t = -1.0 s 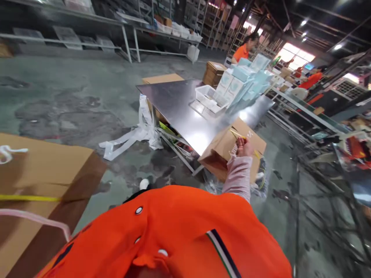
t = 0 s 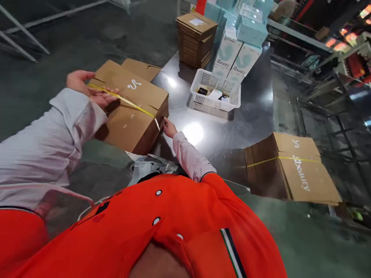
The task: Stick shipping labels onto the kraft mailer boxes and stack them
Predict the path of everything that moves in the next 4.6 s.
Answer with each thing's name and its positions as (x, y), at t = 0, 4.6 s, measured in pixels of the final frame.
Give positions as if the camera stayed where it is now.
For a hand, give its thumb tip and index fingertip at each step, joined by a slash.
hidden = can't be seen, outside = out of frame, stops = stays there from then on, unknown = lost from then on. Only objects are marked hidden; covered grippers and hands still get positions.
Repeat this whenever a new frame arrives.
yellow plastic strap: (281, 158) (289, 151)
left hand: (100, 72)/(113, 89) (285, 131)/(286, 137)
right hand: (165, 126)/(162, 119) (280, 161)/(280, 162)

